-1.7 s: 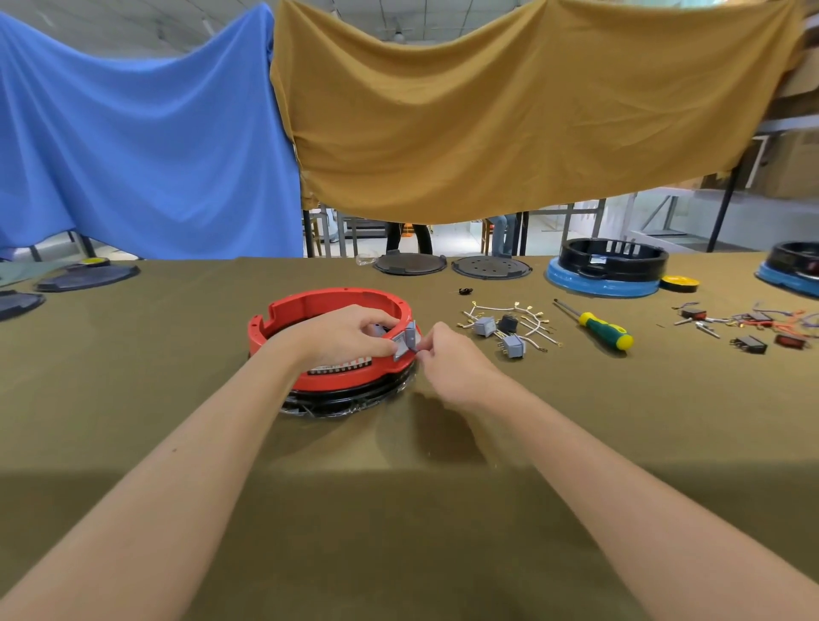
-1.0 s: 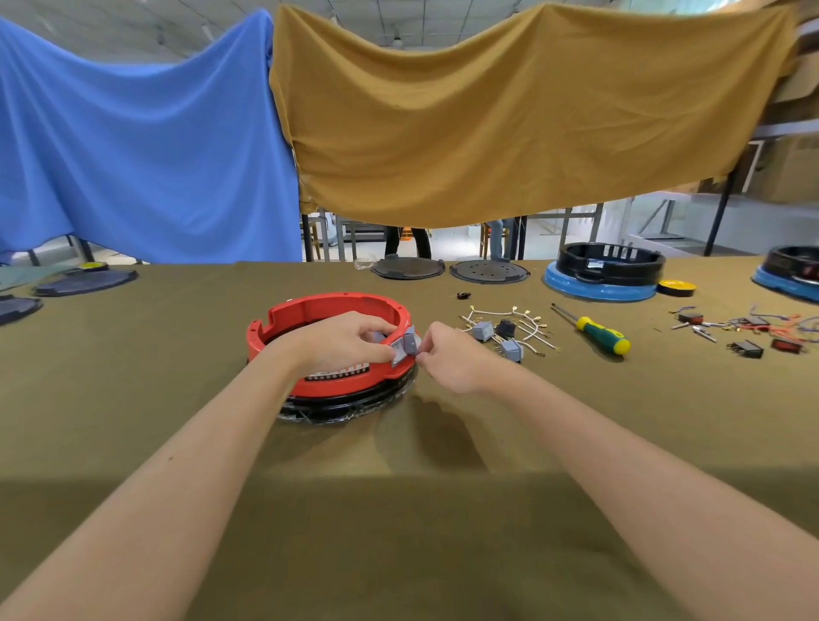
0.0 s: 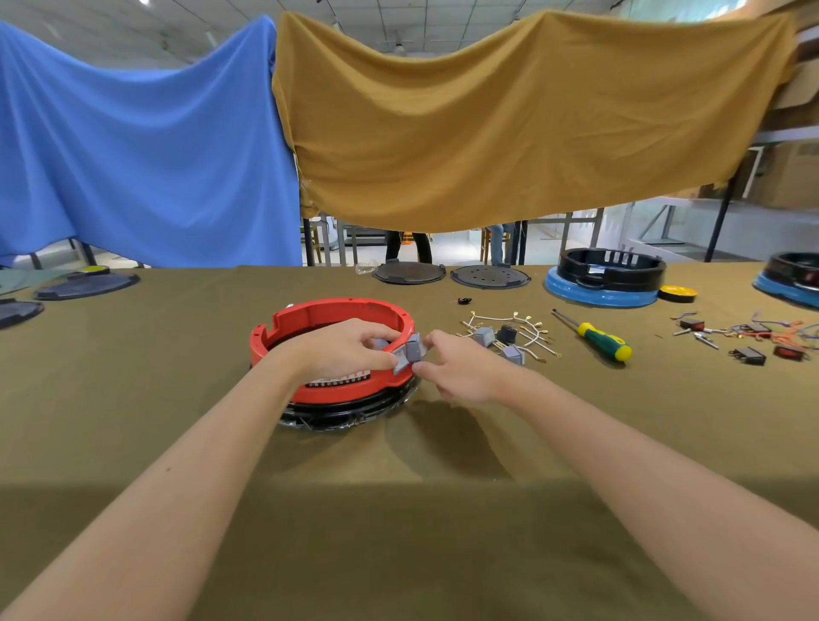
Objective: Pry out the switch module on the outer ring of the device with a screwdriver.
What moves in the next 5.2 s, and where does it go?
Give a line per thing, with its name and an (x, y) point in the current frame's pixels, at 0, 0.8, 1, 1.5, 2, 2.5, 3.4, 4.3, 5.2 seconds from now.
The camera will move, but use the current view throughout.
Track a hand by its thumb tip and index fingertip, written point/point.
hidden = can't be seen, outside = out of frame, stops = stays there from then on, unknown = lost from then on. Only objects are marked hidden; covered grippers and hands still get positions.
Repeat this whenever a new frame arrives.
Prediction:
round red and black device: (334, 360) (337, 359) (337, 358) (355, 350) (381, 343) (382, 343) (397, 346) stops
gray switch module: (413, 350) (472, 339) (475, 346) (479, 348) (479, 348) (479, 348) hidden hidden hidden
slim gray screwdriver: hidden hidden (496, 348) (505, 332) (490, 337) (505, 341) (428, 318) (401, 314) (404, 317)
left hand: (401, 358)/(417, 346) (408, 352)/(396, 354) (409, 355)/(396, 350) (399, 364)/(396, 343) (387, 362)/(398, 335) (400, 358)/(387, 352) stops
right hand: (414, 362)/(420, 350) (475, 344)/(473, 366) (487, 341)/(490, 347) (499, 348)/(506, 335) (490, 342)/(497, 338) (507, 327)/(495, 334) (426, 295)/(420, 317) (384, 289)/(397, 311) (387, 295)/(400, 318)

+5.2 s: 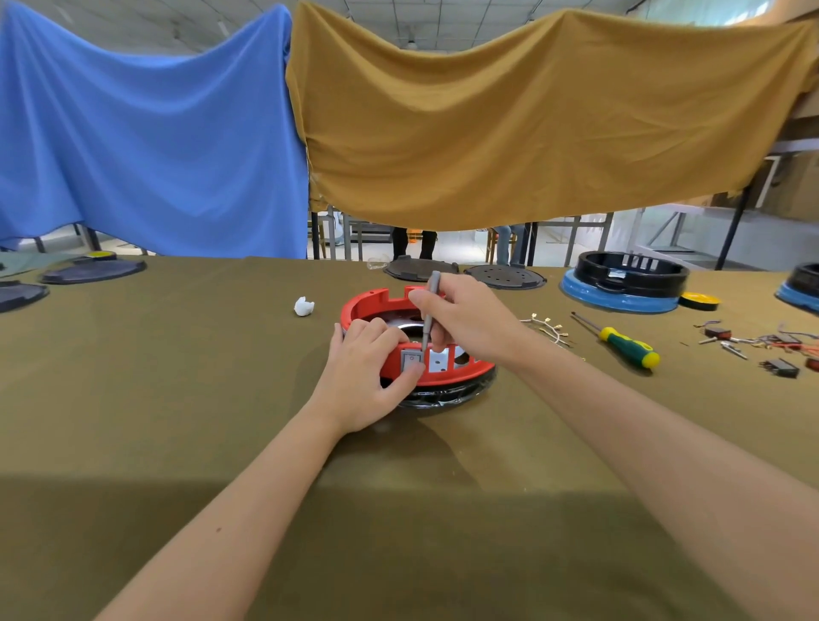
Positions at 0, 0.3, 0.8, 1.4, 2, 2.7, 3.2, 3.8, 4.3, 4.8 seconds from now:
slim gray screwdriver: (429, 314) (422, 311) (430, 317) (433, 318) (435, 312) (432, 298) (400, 319) (402, 313) (400, 317) (433, 302)
right hand: (412, 290)/(424, 314) (406, 287)/(420, 314) (414, 286)/(425, 317) (420, 288)/(427, 318) (423, 282)/(429, 313) (424, 268)/(424, 300) (379, 296)/(399, 317) (383, 287)/(405, 316) (382, 295)/(404, 328) (420, 275)/(428, 305)

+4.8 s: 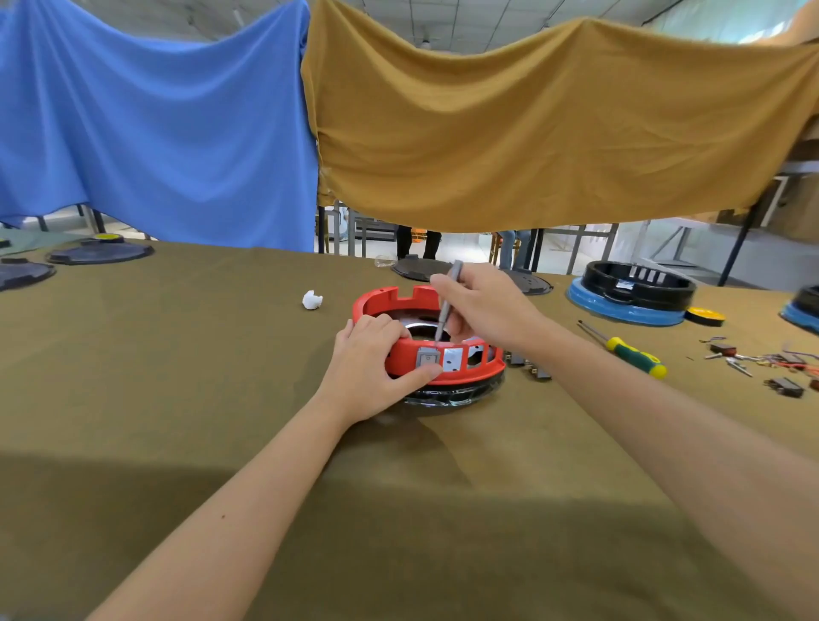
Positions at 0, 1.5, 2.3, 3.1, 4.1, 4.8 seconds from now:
round red and black device: (427, 346) (430, 346) (433, 346) (434, 346) (366, 354) (366, 355)
gray switch module: (427, 359) (427, 359) (427, 359) (427, 359) (467, 343) (467, 342)
slim gray screwdriver: (448, 302) (447, 328) (424, 322) (466, 303) (460, 365) hidden
left hand: (439, 362)/(410, 350) (429, 363)/(413, 357) (447, 372)/(416, 344) (431, 370)/(419, 346) (446, 340)/(445, 347) (448, 342)/(448, 355)
right hand: (436, 275)/(442, 306) (433, 296)/(441, 327) (405, 296)/(419, 322) (462, 280)/(461, 302) (464, 369)/(460, 372) (457, 361)/(439, 358)

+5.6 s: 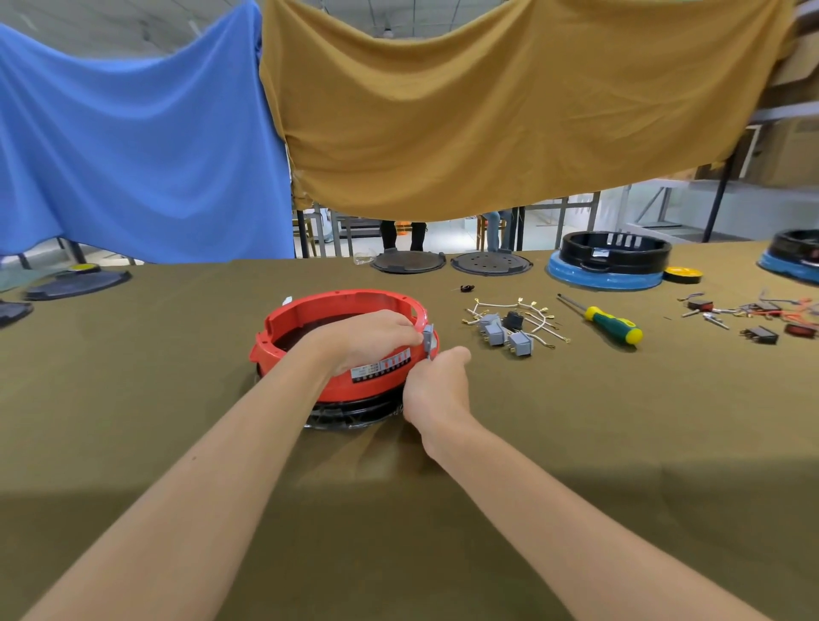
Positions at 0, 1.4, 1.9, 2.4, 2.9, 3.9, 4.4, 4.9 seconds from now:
round red and black device: (343, 356) (342, 360) (334, 361) (335, 360) (337, 361) (366, 340) (366, 338) (397, 340)
gray switch module: (429, 338) (430, 340) (424, 333) (427, 339) (428, 338) (525, 323) stops
slim gray screwdriver: hidden hidden hidden (447, 365) (470, 313) (567, 306) (580, 303) (546, 296)
left hand: (423, 334)/(423, 334) (423, 339)/(427, 346) (421, 340)/(424, 356) (419, 337)/(425, 353) (421, 337)/(427, 354) (429, 333)/(403, 341) (412, 329)/(388, 346) (423, 336)/(398, 353)
right hand: (433, 367)/(433, 357) (429, 364)/(433, 355) (427, 363)/(430, 350) (442, 365)/(440, 358) (429, 341)/(452, 336) (534, 319)/(550, 321) (552, 319)/(557, 319) (532, 307)/(534, 323)

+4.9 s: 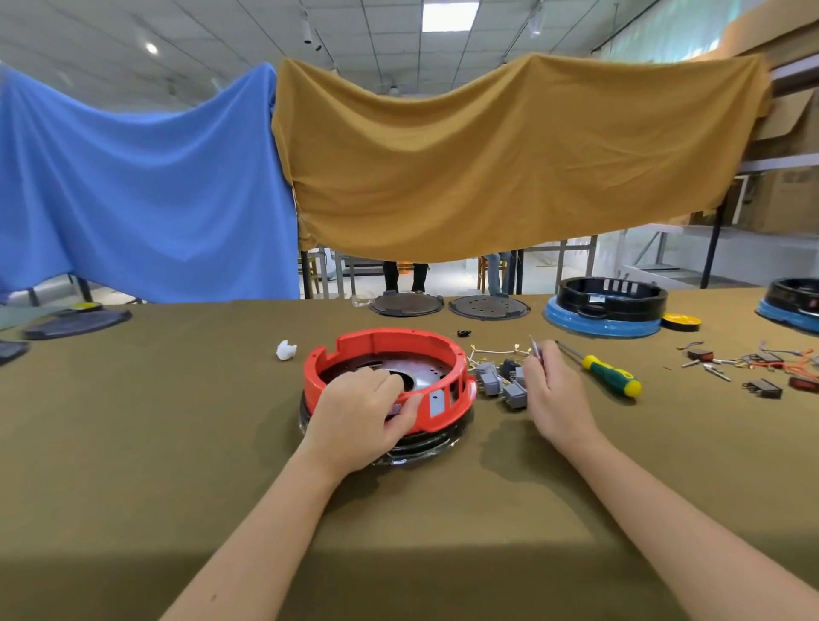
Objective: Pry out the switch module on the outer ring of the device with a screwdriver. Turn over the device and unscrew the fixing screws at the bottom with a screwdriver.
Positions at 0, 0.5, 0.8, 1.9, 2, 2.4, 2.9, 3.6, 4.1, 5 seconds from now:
round red and black device: (388, 392) (398, 394) (379, 385) (392, 375) (388, 361) (386, 314) (389, 327) (403, 317) (402, 324) (412, 335)
slim gray screwdriver: (536, 352) (513, 377) (494, 405) stops
left hand: (413, 389)/(389, 405) (313, 365)/(328, 367) (292, 366)/(299, 351) (314, 361)/(315, 330) (310, 355)/(302, 322) (300, 334)/(312, 310) (315, 340)/(313, 325) (345, 377)/(324, 324) (338, 367)/(317, 331) (343, 374)/(324, 318)
right hand: (526, 357)/(529, 375) (502, 375)/(495, 353) (507, 384)/(495, 387) (452, 326)/(455, 363) (455, 325)/(459, 348) (457, 304)/(455, 261) (465, 330)/(465, 291) (468, 358)/(489, 306) (473, 368)/(485, 319) (494, 369)/(494, 364)

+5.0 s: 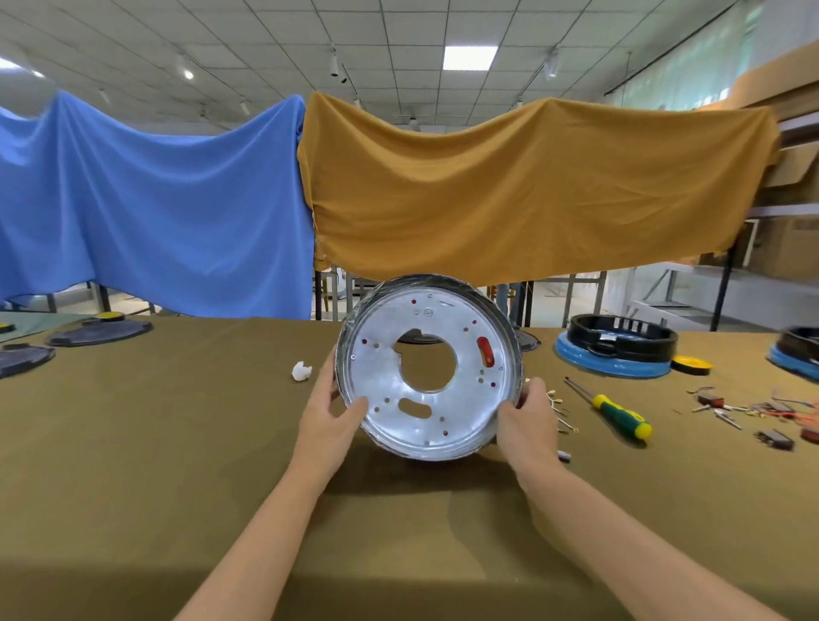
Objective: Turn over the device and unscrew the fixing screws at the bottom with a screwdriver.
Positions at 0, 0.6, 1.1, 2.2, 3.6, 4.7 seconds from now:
round red and black device: (429, 366) (419, 382) (443, 383) (417, 439) (425, 450) (420, 445)
green and yellow screwdriver: (612, 411) (594, 399) (606, 400) (431, 327) (394, 310) (379, 313)
left hand: (361, 401)/(346, 345) (356, 394)/(356, 373) (384, 397)/(371, 364) (349, 371)/(355, 395) (355, 397)/(379, 387) (338, 395)/(367, 394)
right hand: (507, 404)/(507, 399) (590, 415)/(590, 393) (604, 399)/(606, 388) (444, 289)/(458, 306) (389, 275)/(402, 277) (347, 278)/(371, 279)

